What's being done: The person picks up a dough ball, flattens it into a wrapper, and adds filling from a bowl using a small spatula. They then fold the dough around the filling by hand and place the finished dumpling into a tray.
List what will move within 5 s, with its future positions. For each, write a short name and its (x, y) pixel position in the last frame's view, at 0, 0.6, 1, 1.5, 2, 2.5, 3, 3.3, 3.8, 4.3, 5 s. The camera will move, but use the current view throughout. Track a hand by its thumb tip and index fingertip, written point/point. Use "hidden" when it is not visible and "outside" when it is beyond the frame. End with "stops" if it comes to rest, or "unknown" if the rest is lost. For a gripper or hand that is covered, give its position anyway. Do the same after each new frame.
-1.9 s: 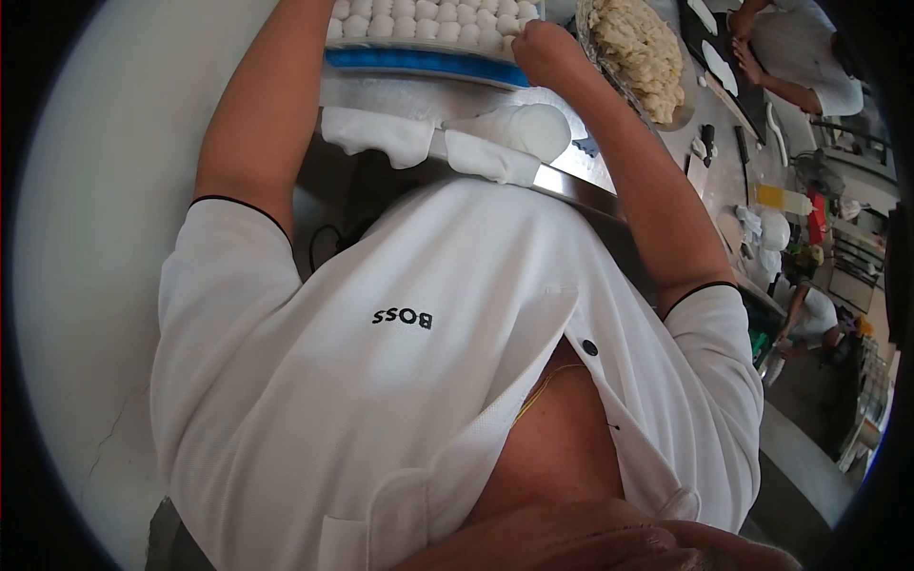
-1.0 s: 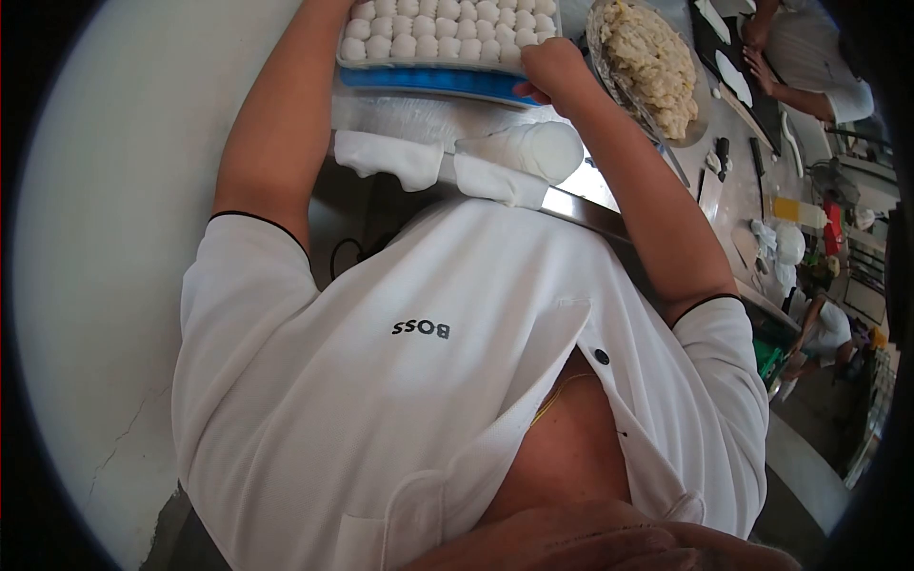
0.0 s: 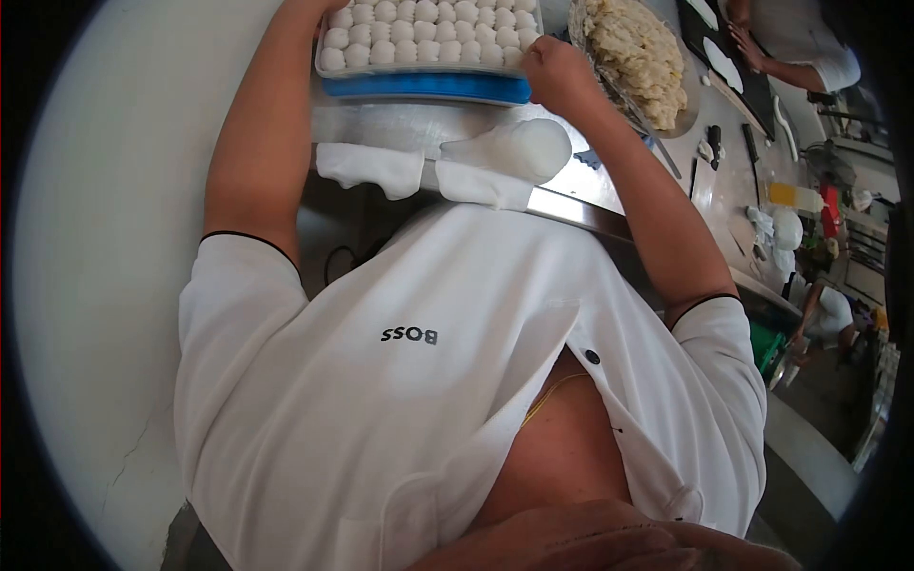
clear plastic tray of white dumplings: (428, 26) (425, 29) (429, 28) (428, 22) (432, 17) outside outside outside outside outside outside
left hand: outside outside (324, 0)/(319, 2) outside/(323, 6) (319, 3)/(323, 9) outside outside/(391, 1) (426, 25)/(424, 34) outside/(452, 13) outside outside
right hand: (528, 52)/(533, 57) (527, 34)/(534, 41) (529, 55)/(535, 43) (516, 47)/(527, 50) (540, 56)/(537, 63) (553, 46)/(547, 45) outside outside outside outside outside

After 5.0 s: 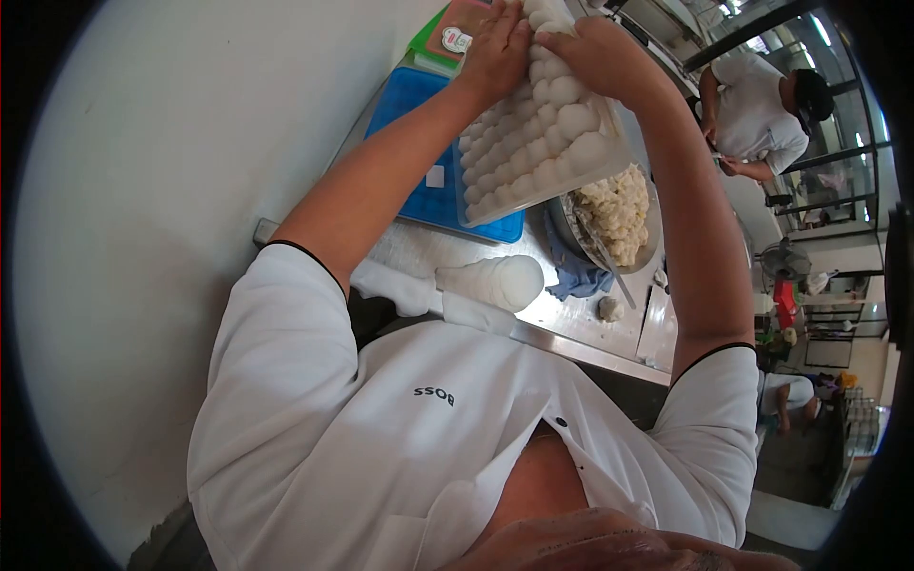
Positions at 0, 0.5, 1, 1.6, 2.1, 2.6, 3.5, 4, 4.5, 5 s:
clear plastic tray of white dumplings: (533, 126) (533, 128) (535, 135) (528, 140) (520, 137) (461, 136) (468, 184) (465, 188) (455, 178) (456, 171)
round white dumpling: hidden hidden hidden hidden hidden hidden (510, 236) (513, 239) (549, 195) (541, 231)
left hand: (526, 38)/(523, 12) (522, 33)/(518, 16) (554, 35)/(547, 46) (578, 58)/(585, 53) (570, 48)/(561, 52) (551, 144)/(541, 131) (454, 235)/(464, 176) (457, 227)/(459, 181) (494, 229)/(489, 214) (508, 214)/(510, 198)
right hand: (542, 33)/(568, 41) (560, 53)/(570, 57) (586, 73)/(586, 69) (572, 60)/(577, 60) (568, 68)/(581, 67) (545, 147)/(539, 164) (506, 237)/(513, 226) (519, 244)/(524, 230) (563, 187)/(557, 192) (547, 223)/(544, 218)

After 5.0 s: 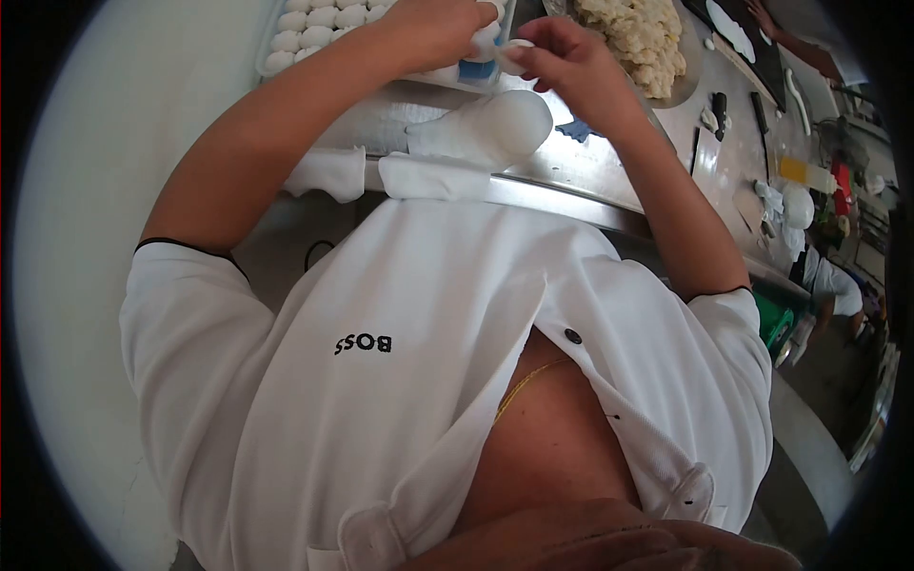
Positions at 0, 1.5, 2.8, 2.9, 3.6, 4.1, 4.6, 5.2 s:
round white dumpling: (514, 56) (478, 41) (474, 61) stops
left hand: (470, 44)/(469, 25) (464, 47)/(439, 41) (402, 85)/(400, 32) (403, 85)/(398, 33) (409, 81)/(401, 28) stops
right hand: (517, 44)/(517, 39) (484, 54)/(484, 45) (479, 37)/(486, 32) (480, 34)/(484, 24) (470, 40)/(476, 35) (498, 2)/(503, 2) (486, 25)/(493, 20) (485, 27)/(495, 27)

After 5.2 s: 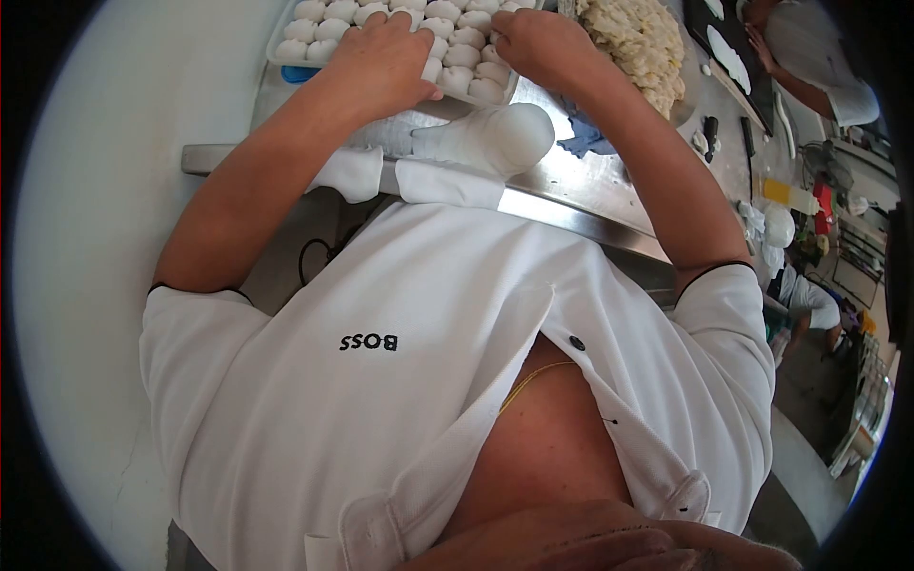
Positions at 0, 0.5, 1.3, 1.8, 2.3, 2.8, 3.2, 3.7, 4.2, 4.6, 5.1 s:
right hand: (506, 39)/(514, 40) (505, 33)/(511, 35) (515, 11)/(521, 9) (517, 4)/(517, 1) (507, 22)/(514, 23) outside outside outside (524, 2)/outside (519, 7)/(518, 6) (516, 8)/(523, 4)

